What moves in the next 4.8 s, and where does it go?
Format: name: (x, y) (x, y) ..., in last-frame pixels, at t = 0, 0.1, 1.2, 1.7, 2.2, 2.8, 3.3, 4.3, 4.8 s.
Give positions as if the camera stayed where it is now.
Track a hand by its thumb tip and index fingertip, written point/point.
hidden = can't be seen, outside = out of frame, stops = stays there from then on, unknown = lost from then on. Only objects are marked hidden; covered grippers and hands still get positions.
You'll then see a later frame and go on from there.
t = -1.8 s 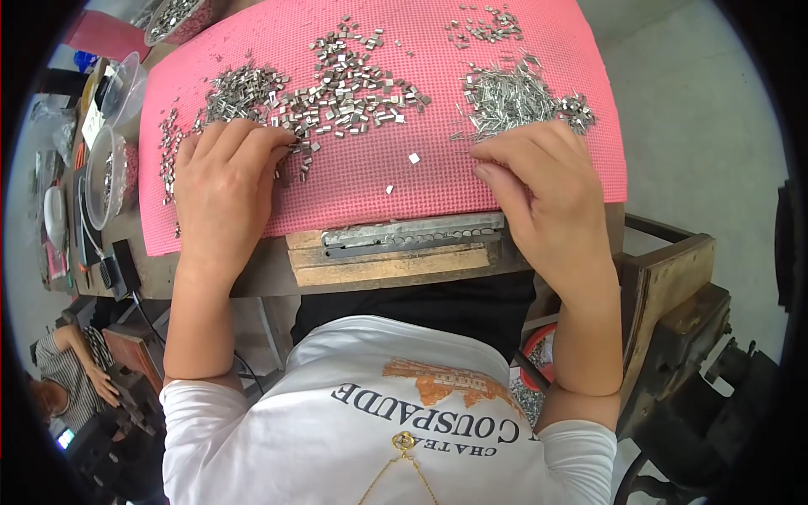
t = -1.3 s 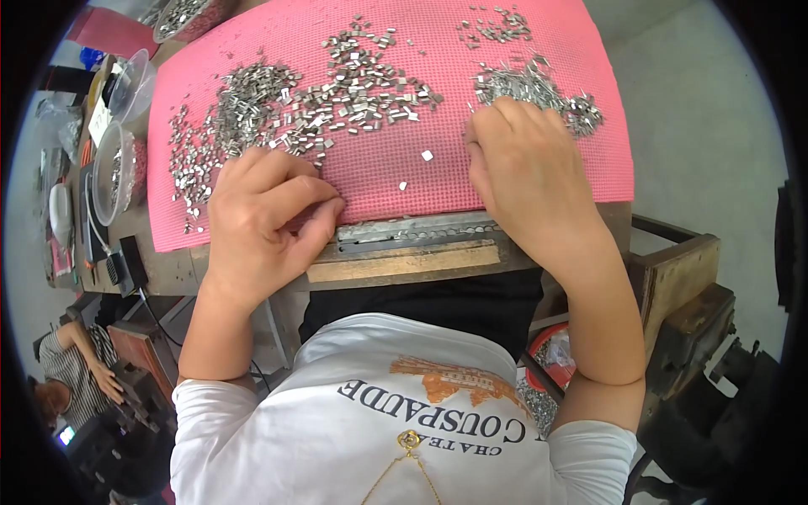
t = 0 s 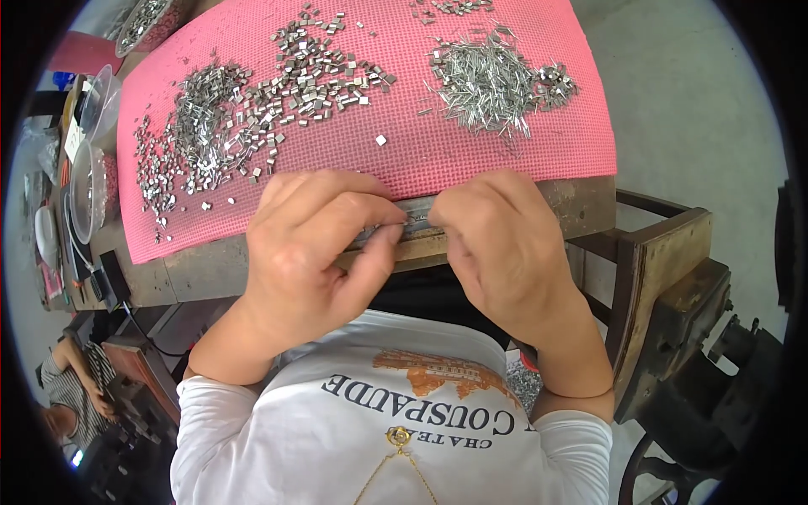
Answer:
long hinged metal jig: (394, 220) (402, 219) (385, 224) (385, 224) (381, 221) (415, 217) (420, 218) (400, 212) (496, 291)
left hand: (380, 228)/(387, 218) (387, 229)/(395, 219) (360, 105)/(383, 86) (398, 105)/(411, 99) (398, 168)/(395, 156) (398, 217)/(409, 208) (399, 219)/(409, 211) (379, 235)/(395, 186) (494, 323)/(574, 293)
right hand: (438, 233)/(433, 206) (433, 241)/(430, 214) (466, 158)/(447, 147) (455, 151)/(447, 139) (476, 199)/(482, 192) (456, 217)/(462, 206) (459, 211)/(460, 200) (475, 211)/(459, 189) (560, 316)/(514, 300)

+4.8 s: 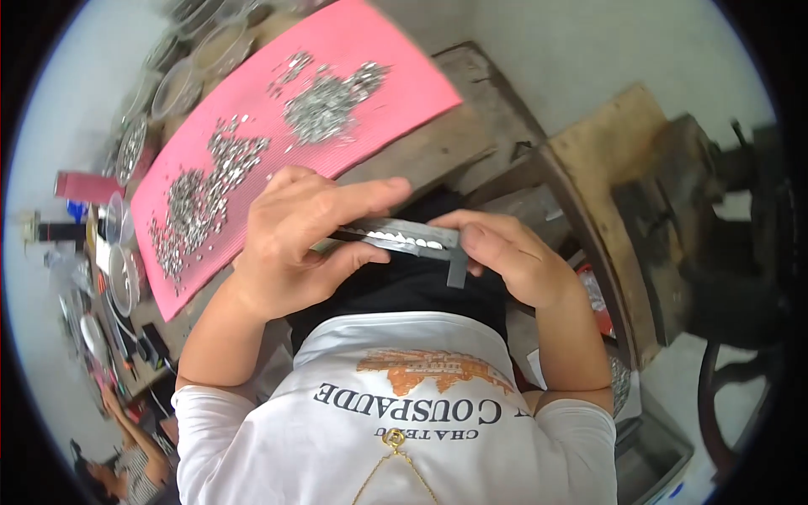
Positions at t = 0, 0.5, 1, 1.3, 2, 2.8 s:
long hinged metal jig: (391, 236) (474, 276) (424, 252) (413, 254) (402, 252) (388, 247)
left hand: (383, 256)/(403, 189) (482, 307)/(519, 262) (428, 289)/(432, 270) (413, 285)/(424, 276) (402, 263)/(404, 254) (384, 266)/(393, 252)
right hand: (456, 230)/(424, 241) (535, 301)/(490, 284) (488, 274)/(444, 264) (475, 271)/(435, 265) (456, 268)/(415, 262) (440, 261)/(408, 265)

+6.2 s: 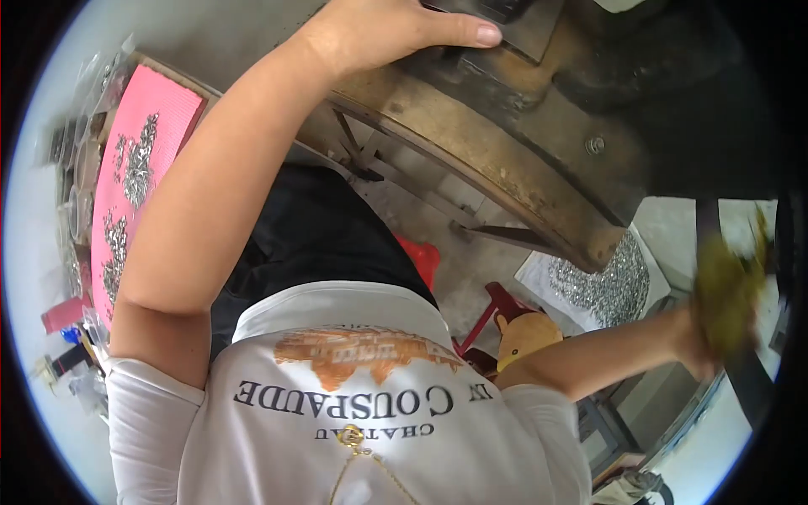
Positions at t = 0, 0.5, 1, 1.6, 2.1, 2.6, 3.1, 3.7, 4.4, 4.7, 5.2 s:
long hinged metal jig: hidden outside (223, 195) (175, 254) (164, 262) (177, 252) (170, 249) (158, 257) (147, 257) stops
dark spoked press handwheel: (742, 303) (775, 272) hidden hidden hidden hidden hidden hidden hidden hidden hidden
left hand: (500, 43)/outside (451, 7)/outside (153, 259)/(199, 169) (186, 273)/(154, 246) (153, 364)/(147, 352) (175, 277)/(136, 261) (165, 272)/(141, 257) (170, 280)/(133, 267) (150, 275)/(135, 257) (132, 216)/(126, 203) (142, 164)/(142, 162)

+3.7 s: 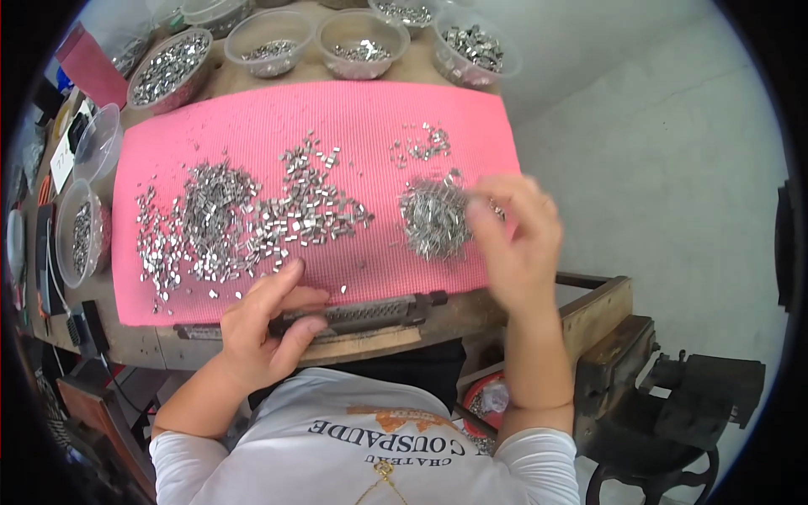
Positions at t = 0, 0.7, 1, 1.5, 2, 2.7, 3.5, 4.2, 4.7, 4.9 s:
tiny silver metal piece: hidden hidden hidden (446, 122) (460, 121) (474, 254) (410, 309) hidden hidden hidden
tiny silver metal piece: hidden hidden hidden hidden (402, 167) (384, 263) (393, 286) hidden hidden hidden
left hand: (317, 319)/(294, 259) (329, 313)/(340, 279) (349, 191)/(357, 163) (393, 141)/(386, 130) (394, 167)/(392, 165) (366, 267)/(368, 253) (381, 285)/(378, 279) (377, 319)/(391, 307) (373, 252)/(373, 224) (370, 172)/(368, 155)
right hand: (472, 209)/(473, 196) (463, 134)/(459, 123) (449, 132)/(446, 127) (454, 125)/(456, 124) (466, 120)/(456, 111) (474, 258)/(481, 246) (415, 313)/(417, 302) (413, 315)/(413, 300) (464, 237)/(463, 219) (458, 164)/(457, 159)

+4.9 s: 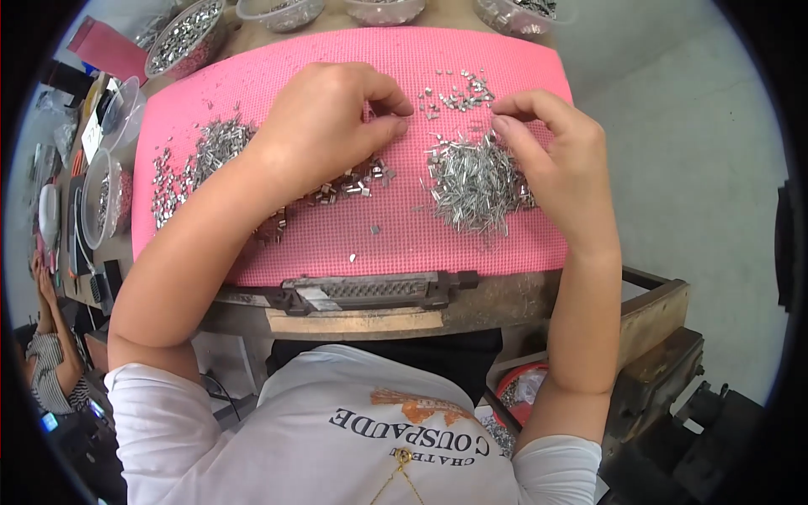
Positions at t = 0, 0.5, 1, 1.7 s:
long hinged metal jig: (369, 293) (369, 293) (369, 293) (398, 284)
left hand: (395, 128)/(395, 109) (412, 103)/(406, 94) (404, 166)/(397, 176) (375, 295)/(382, 285)
right hand: (498, 122)/(498, 116) (444, 113)/(445, 113) (485, 141)/(488, 129) (442, 304)/(445, 299)

